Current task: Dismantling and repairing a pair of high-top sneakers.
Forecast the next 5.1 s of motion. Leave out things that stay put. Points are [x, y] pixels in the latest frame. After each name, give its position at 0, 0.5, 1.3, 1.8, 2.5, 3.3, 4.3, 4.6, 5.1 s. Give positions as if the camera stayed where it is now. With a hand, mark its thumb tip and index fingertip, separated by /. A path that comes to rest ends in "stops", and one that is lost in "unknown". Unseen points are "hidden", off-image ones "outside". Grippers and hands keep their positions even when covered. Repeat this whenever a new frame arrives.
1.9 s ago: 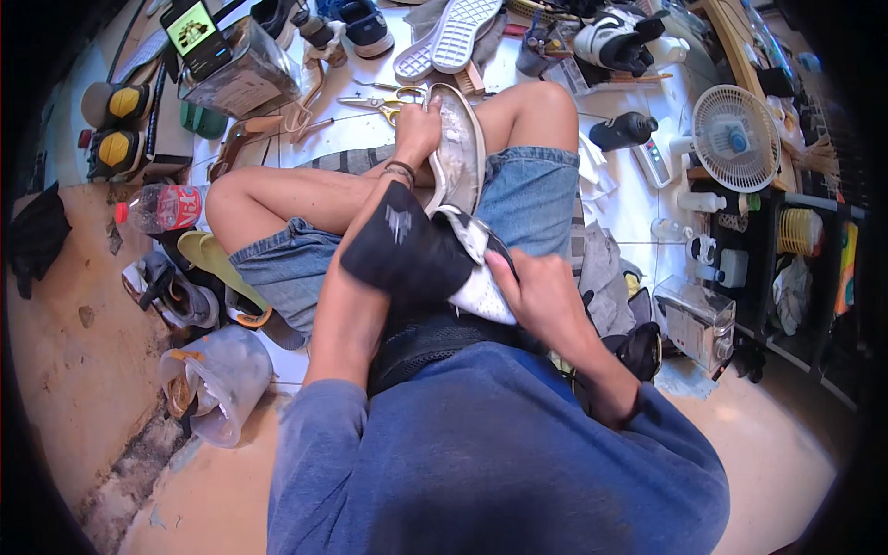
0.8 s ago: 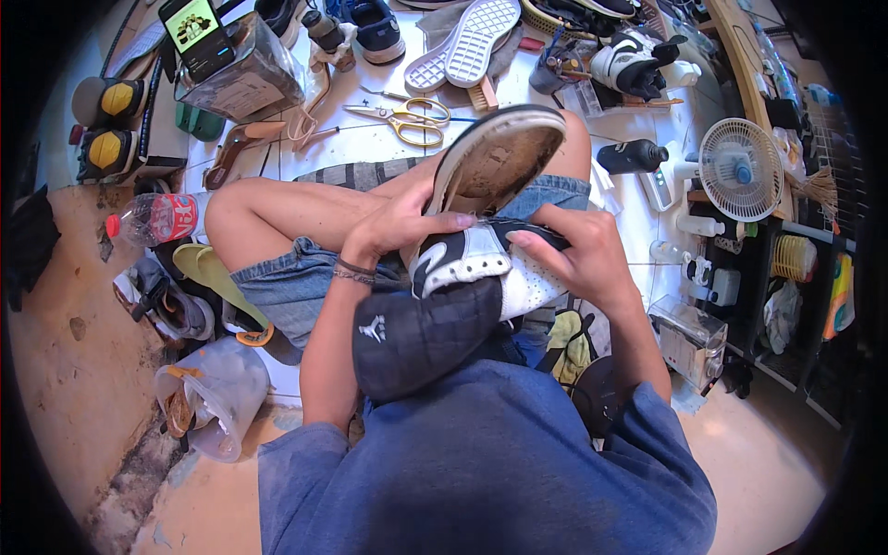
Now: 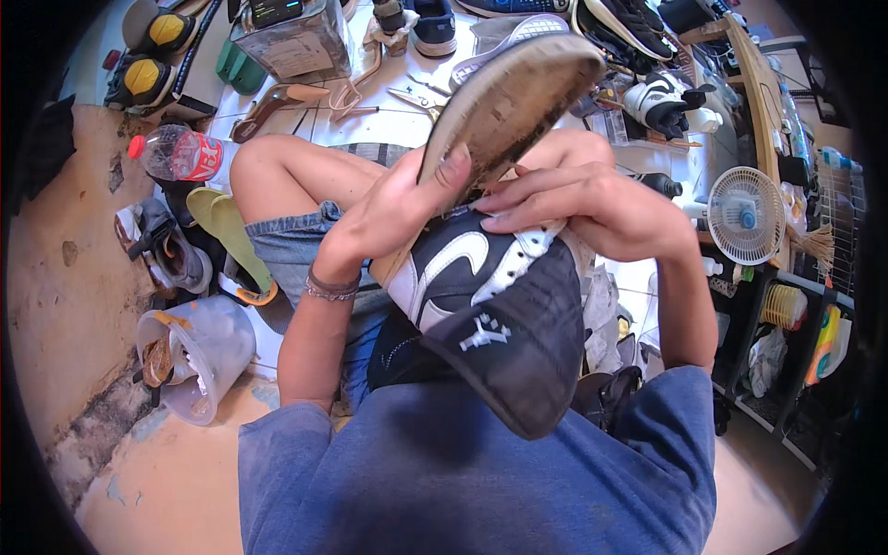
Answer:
black and white high-top sneaker with peeling sole: [479, 243] [427, 197] [438, 213] [415, 230] [435, 217] [445, 205] [455, 185] [456, 184] [453, 191]
large gold-handled scissors: [426, 107] [426, 107] [426, 107] [426, 107] [426, 107] [435, 114] [483, 120] [484, 112] [521, 162]
left hand: [469, 150]/[486, 141] [422, 129]/[426, 118] [426, 159]/[409, 148] [429, 144]/[400, 152] [432, 156]/[416, 154] [430, 162]/[415, 161] [427, 266]/[437, 199] [429, 243]/[438, 206] [425, 246]/[435, 215]
right hand: [551, 227]/[505, 227] [399, 208]/[429, 161] [417, 201]/[434, 189] [417, 198]/[435, 211] [440, 190]/[462, 195] [457, 124]/[455, 108] [467, 133]/[453, 141] [471, 119]/[460, 143] [533, 211]/[553, 183]

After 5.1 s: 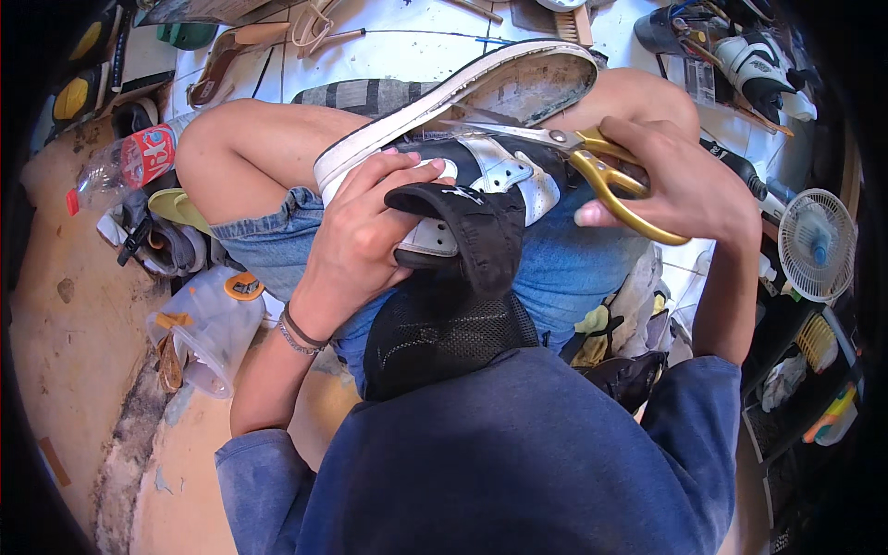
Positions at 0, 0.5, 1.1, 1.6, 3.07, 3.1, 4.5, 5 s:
black and white high-top sneaker with peeling sole: [465, 164] [462, 166] [460, 167] [462, 169] [454, 193] [454, 192] [453, 209] [450, 217]
large gold-handled scissors: [572, 146] [540, 142] [536, 137] [529, 135] [521, 148] [521, 150] [527, 161] [519, 174]
left hand: [425, 244]/[437, 204] [429, 246]/[432, 213] [430, 247]/[435, 209] [432, 248]/[438, 205] [416, 263]/[427, 216] [415, 263]/[426, 217] [407, 264]/[422, 241] [408, 279]/[424, 247]
right hand: [579, 221]/[615, 162] [552, 182]/[577, 134] [557, 211]/[576, 137] [547, 198]/[580, 132] [541, 207]/[545, 146] [541, 209]/[543, 146] [549, 222]/[545, 161] [524, 226]/[546, 196]

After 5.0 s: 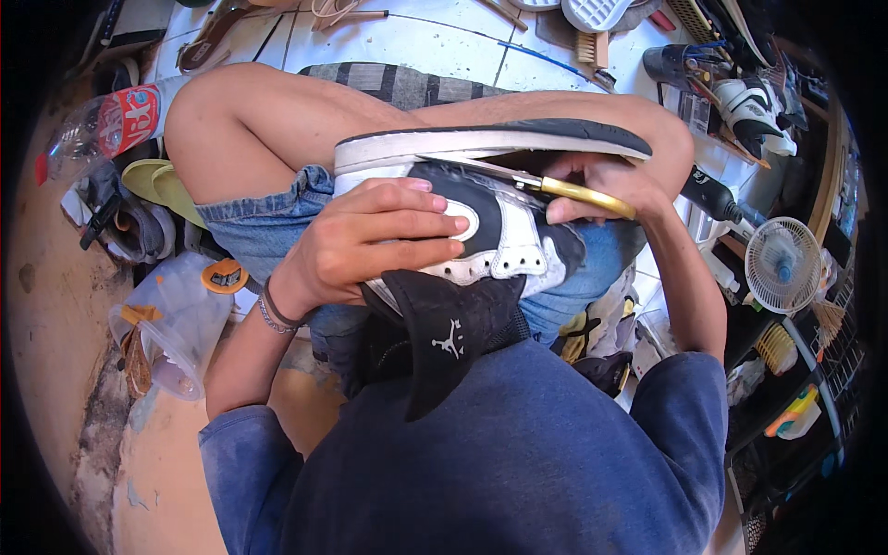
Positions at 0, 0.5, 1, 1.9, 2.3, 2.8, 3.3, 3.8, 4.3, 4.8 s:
black and white high-top sneaker with peeling sole: [483, 219] [486, 219] [491, 221] [449, 211] [433, 219] [454, 208] [415, 202] [406, 211] [454, 211] [493, 181]
large gold-handled scissors: [541, 183] [604, 219] [490, 44] [528, 98] stops
left hand: [433, 279]/[452, 247] [434, 288]/[457, 246] [426, 277]/[470, 246] [490, 115]/[451, 111] [449, 139]/[467, 104] [455, 152]/[506, 109] [457, 52]/[437, 32] [433, 36]/[392, 61] [454, 66]/[438, 54] [543, 81]/[529, 65]
right hand: [535, 233]/[549, 204] [666, 306]/[602, 240] [497, 55]/[523, 35] [453, 283]/[501, 200] [441, 273]/[463, 190] [481, 262]/[492, 176] [423, 284]/[464, 220] [410, 299]/[444, 218] [536, 280]/[503, 195] [514, 275]/[545, 204]

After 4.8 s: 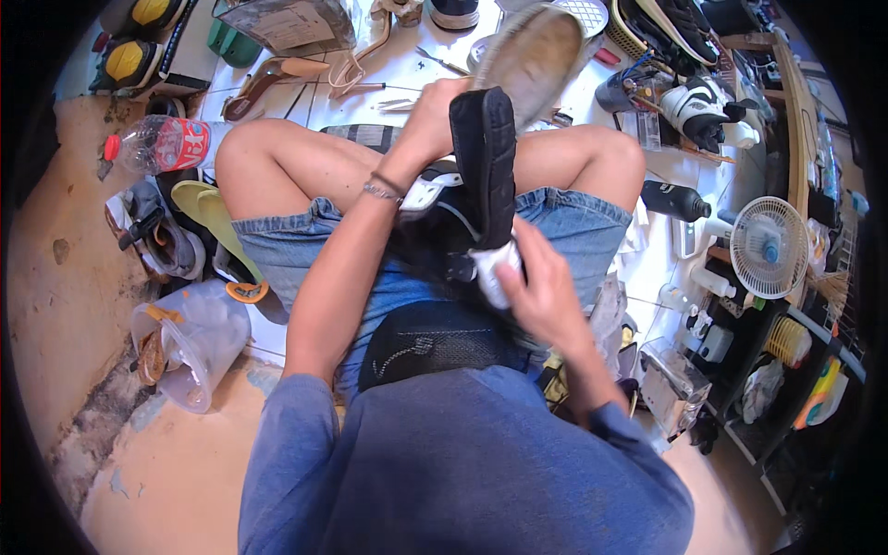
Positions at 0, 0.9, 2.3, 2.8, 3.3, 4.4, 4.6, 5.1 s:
black and white high-top sneaker with peeling sole: [465, 201] [501, 215] [502, 216] [503, 210] [509, 219] [497, 222] stops
large gold-handled scissors: [400, 105] [400, 105] [441, 116] [549, 43] [592, 260] [573, 218] [574, 206] [560, 209]
left hand: [497, 120]/[488, 111] [473, 245]/[494, 221] [491, 297]/[495, 255] [494, 293]/[496, 254] [489, 292]/[495, 255] [482, 293]/[489, 253] [484, 292]/[489, 253] [489, 288]/[493, 250]
right hand: [485, 269]/[508, 213] [547, 260]/[544, 216] [460, 100]/[460, 94] [499, 62]/[512, 56] [577, 295]/[614, 289] [582, 248]/[591, 252] [593, 224]/[587, 241] [556, 260]/[602, 236]

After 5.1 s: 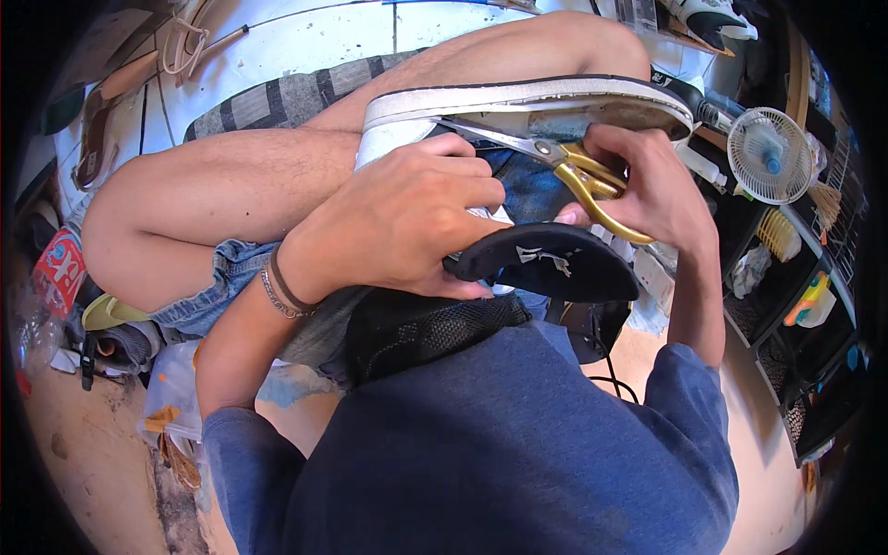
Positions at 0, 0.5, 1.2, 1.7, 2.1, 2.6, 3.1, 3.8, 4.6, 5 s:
black and white high-top sneaker with peeling sole: [479, 187] [488, 191] [485, 188] [483, 199] [474, 212] [472, 213] [473, 214] [477, 217] [454, 218] [448, 205]
large gold-handled scissors: [558, 155] [582, 124] [572, 128] [587, 131] [582, 114] [582, 130] [574, 132] [567, 156] [579, 77] [592, 95]
left hand: [486, 291]/[480, 241] [484, 293]/[479, 241] [474, 298]/[499, 253] [467, 309]/[482, 259] [438, 301]/[409, 260] [432, 292]/[397, 259] [436, 305]/[407, 258] [441, 299]/[428, 270] [408, 314]/[378, 262] [398, 214]/[361, 189]
right hand: [558, 222]/[607, 174] [607, 160]/[621, 144] [621, 169]/[607, 157] [604, 184]/[619, 153] [625, 153]/[619, 142] [611, 172]/[615, 155] [604, 185]/[595, 146] [584, 229]/[604, 172] [627, 107]/[615, 118] [633, 142]/[608, 134]

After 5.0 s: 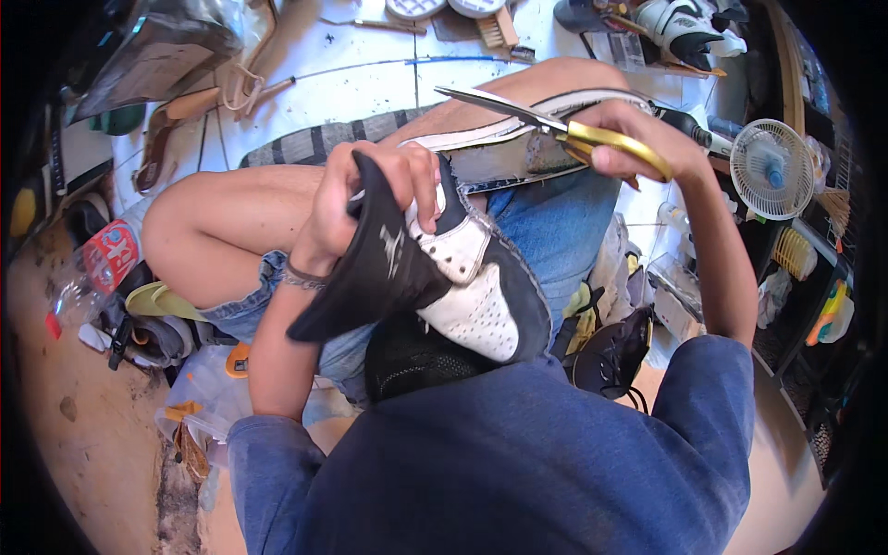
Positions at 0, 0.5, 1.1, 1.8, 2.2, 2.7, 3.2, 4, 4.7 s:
black and white high-top sneaker with peeling sole: [451, 229] [316, 165] [449, 223] [418, 215] [424, 237] [414, 259] [402, 258] [189, 326] [295, 215]
large gold-handled scissors: [566, 132] [607, 125] [357, 99] [357, 99] [357, 99] [357, 99] [357, 99] [357, 99] hidden
left hand: [409, 233]/[383, 215] [197, 206]/[217, 206] [478, 255]/[454, 237] [441, 156]/[410, 113] [399, 154]/[366, 98] [344, 143]/[287, 103] [319, 149]/[309, 104] unknown
right hand: [600, 165]/[595, 167] [562, 99]/[562, 102] [534, 230]/[541, 154] [404, 293]/[421, 195] [386, 284]/[395, 223] [379, 270]/[377, 211] [368, 272]/[365, 235] [336, 357]/[339, 295] [424, 223]/[413, 165]

